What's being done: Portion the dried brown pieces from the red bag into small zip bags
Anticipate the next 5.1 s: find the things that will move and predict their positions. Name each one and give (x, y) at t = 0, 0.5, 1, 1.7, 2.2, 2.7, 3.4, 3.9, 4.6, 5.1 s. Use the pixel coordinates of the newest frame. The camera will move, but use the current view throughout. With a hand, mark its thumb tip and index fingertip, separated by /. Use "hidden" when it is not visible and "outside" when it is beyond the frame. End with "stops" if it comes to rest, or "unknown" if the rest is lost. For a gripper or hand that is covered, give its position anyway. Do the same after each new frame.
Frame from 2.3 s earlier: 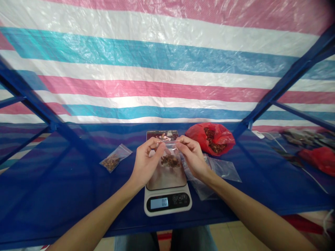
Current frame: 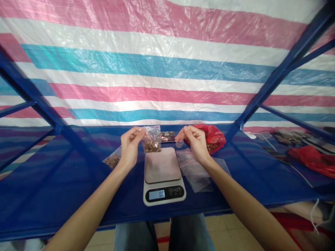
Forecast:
small clear zip bag of brown pieces: (152, 139) (115, 155) stops
left hand: (147, 129)/(147, 136) (126, 142)/(121, 147) (108, 134)/(106, 138) (107, 141)/(101, 140) (111, 142)/(105, 142) (114, 143)/(106, 142) (113, 143)/(108, 143) stops
right hand: (183, 127)/(180, 134) (214, 128)/(224, 131) (213, 133)/(222, 132) (201, 142)/(197, 139) (202, 140)/(196, 141) (202, 137)/(197, 138) (202, 139)/(197, 141) (205, 127)/(203, 128) (176, 138)/(176, 138) (176, 137)/(177, 138)

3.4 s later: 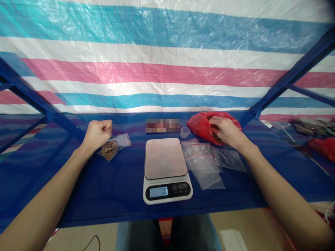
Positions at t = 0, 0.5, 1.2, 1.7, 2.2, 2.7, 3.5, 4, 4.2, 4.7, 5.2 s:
right hand: (212, 128)/(206, 130) (217, 114)/(214, 116) (182, 127)/(181, 128) (181, 126)/(182, 127) (187, 119)/(187, 122) (213, 133)/(204, 128) (202, 119)/(199, 119) (186, 128)/(183, 129) (184, 129)/(182, 128) (182, 138)/(177, 126) (214, 136)/(206, 129)

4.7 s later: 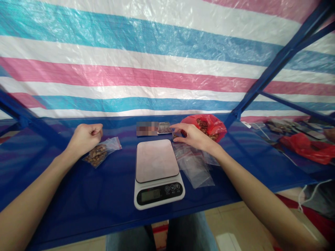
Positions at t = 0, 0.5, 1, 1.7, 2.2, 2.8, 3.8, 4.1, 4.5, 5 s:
right hand: (173, 139)/(169, 128) (203, 136)/(196, 130) (203, 130)/(198, 131) (194, 120)/(191, 120) (178, 133)/(175, 136) (179, 134)/(172, 139) (186, 135)/(172, 138) (192, 128)/(179, 130) (206, 136)/(201, 134) (215, 141)/(215, 142)

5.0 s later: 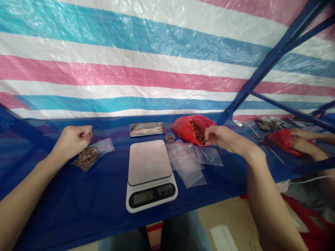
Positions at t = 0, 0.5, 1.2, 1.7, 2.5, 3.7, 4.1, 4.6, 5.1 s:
tiny clear plastic cup: (170, 137) (170, 137) (170, 137) (170, 137) (170, 137) (170, 137) (170, 137) (170, 138) (174, 128)
right hand: (208, 141)/(208, 142) (204, 139)/(199, 140) (210, 131)/(206, 133) (205, 131)/(194, 132) (194, 127)/(189, 131) (170, 134)/(166, 138) (175, 133)/(170, 134) (170, 144)/(163, 133) (173, 132)/(170, 127)

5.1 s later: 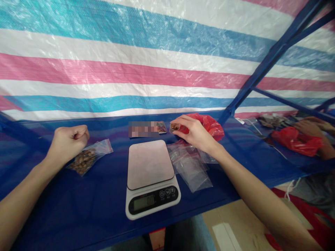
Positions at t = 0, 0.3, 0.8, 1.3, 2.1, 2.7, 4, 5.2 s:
tiny clear plastic cup: (174, 127) (170, 137) stops
right hand: (173, 131)/(171, 126) (169, 141)/(169, 140) (195, 115)/(191, 117) (197, 128)/(190, 129) (195, 119)/(192, 122) (169, 135)/(163, 131) (194, 122)/(183, 125) (195, 125)/(189, 127)

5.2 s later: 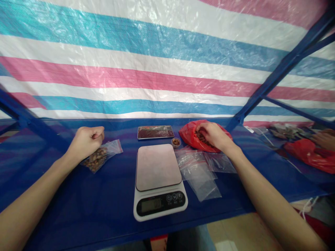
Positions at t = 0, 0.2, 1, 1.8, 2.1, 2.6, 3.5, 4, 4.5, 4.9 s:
dried brown piece: hidden hidden hidden (170, 147) (170, 147) (169, 147) (174, 140) hidden hidden hidden
right hand: (203, 131)/(196, 133) (205, 127)/(199, 128) (179, 139)/(176, 141) (178, 142)/(171, 135) (182, 137)/(173, 136) (171, 146)/(169, 147) (176, 138)/(173, 140) (168, 134)/(165, 137) (145, 143)/(148, 143) (144, 142)/(143, 144)

